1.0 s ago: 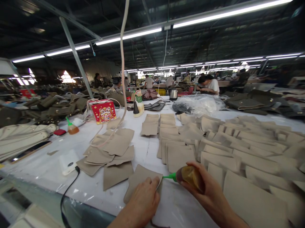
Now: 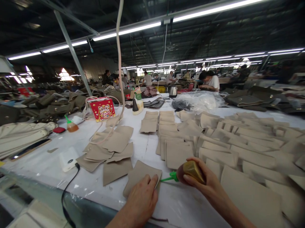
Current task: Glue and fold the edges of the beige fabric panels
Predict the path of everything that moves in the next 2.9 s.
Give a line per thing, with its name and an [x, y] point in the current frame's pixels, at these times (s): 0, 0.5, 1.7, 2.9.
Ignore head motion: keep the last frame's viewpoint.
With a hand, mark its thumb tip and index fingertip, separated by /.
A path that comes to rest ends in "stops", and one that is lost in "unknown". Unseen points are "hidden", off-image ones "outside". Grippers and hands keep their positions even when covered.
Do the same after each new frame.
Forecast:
glue bottle with green nozzle: [189, 174] [190, 179] [188, 194] [190, 193]
right hand: [186, 175]/[189, 163] [186, 182]/[188, 168] [186, 192]/[186, 175] [188, 193]/[187, 176]

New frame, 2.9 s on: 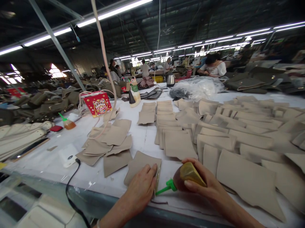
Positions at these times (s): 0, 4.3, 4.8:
glue bottle with green nozzle: [187, 178] [218, 158] [220, 159]
beige fabric panel: [142, 171] [178, 144] [178, 144]
right hand: [185, 178]/[184, 162] [229, 154]/[216, 147] [232, 155]/[220, 148]

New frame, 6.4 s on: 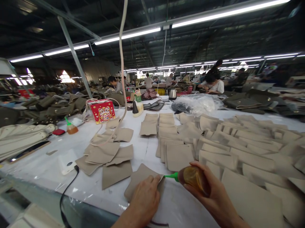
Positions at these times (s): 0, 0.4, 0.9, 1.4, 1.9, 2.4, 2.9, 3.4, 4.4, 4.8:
glue bottle with green nozzle: [192, 178] [194, 180] [196, 179] [198, 178] [195, 176] [197, 178] [196, 188] [195, 192] [195, 207] [195, 207]
right hand: [187, 181]/[190, 165] [189, 182]/[193, 166] [192, 180]/[195, 166] [194, 180]/[197, 166] [192, 178]/[194, 164] [194, 179]/[196, 166] [194, 186]/[195, 172] [194, 193]/[194, 177] [193, 210]/[194, 190] [193, 210]/[194, 189]

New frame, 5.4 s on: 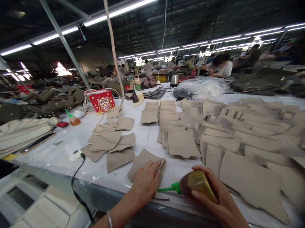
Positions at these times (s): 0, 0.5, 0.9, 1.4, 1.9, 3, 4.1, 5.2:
glue bottle with green nozzle: [195, 186] [196, 172] [198, 166] [197, 169] [194, 176] [199, 169] [230, 166] [219, 164]
beige fabric panel: [146, 168] [146, 169] [146, 168] [146, 168] [147, 169] [146, 168] [151, 169] [152, 172]
left hand: [158, 170]/[162, 162] [159, 169]/[163, 162] [159, 169]/[164, 162] [159, 169]/[163, 162] [159, 169]/[164, 162] [158, 168]/[162, 161] [161, 167]/[165, 161] [145, 160]/[146, 152]
right hand: [193, 186]/[194, 169] [193, 173]/[196, 160] [195, 167]/[199, 155] [196, 169]/[197, 158] [194, 176]/[195, 162] [201, 165]/[196, 158] [240, 161]/[227, 155] [228, 158]/[215, 152]

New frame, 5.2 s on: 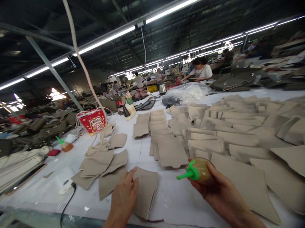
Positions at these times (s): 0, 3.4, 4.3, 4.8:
glue bottle with green nozzle: [200, 172] [202, 167] [197, 179] [194, 176]
beige fabric panel: [142, 191] [172, 153] stops
beige fabric panel: [98, 163] [120, 163] [142, 195] [133, 188]
left hand: [136, 179]/[137, 169] [109, 158]/[119, 154] [154, 200]/[150, 188] [152, 205]/[149, 182]
right hand: [204, 165]/[197, 159] [211, 159]/[199, 155] [202, 172]/[192, 163] unknown

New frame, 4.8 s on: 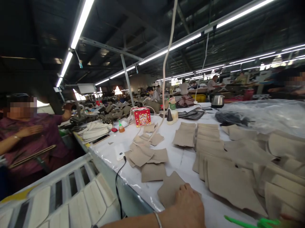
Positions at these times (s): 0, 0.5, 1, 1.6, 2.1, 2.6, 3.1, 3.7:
glue bottle with green nozzle: outside outside [244, 212] [247, 218] [249, 218] [248, 226] outside outside
left hand: [197, 224]/[194, 198] [195, 199]/[204, 203] [194, 197]/[204, 197] [196, 199]/[204, 203] [195, 198]/[204, 202] [194, 198]/[204, 200] [193, 197]/[202, 195] [194, 196]/[202, 194]

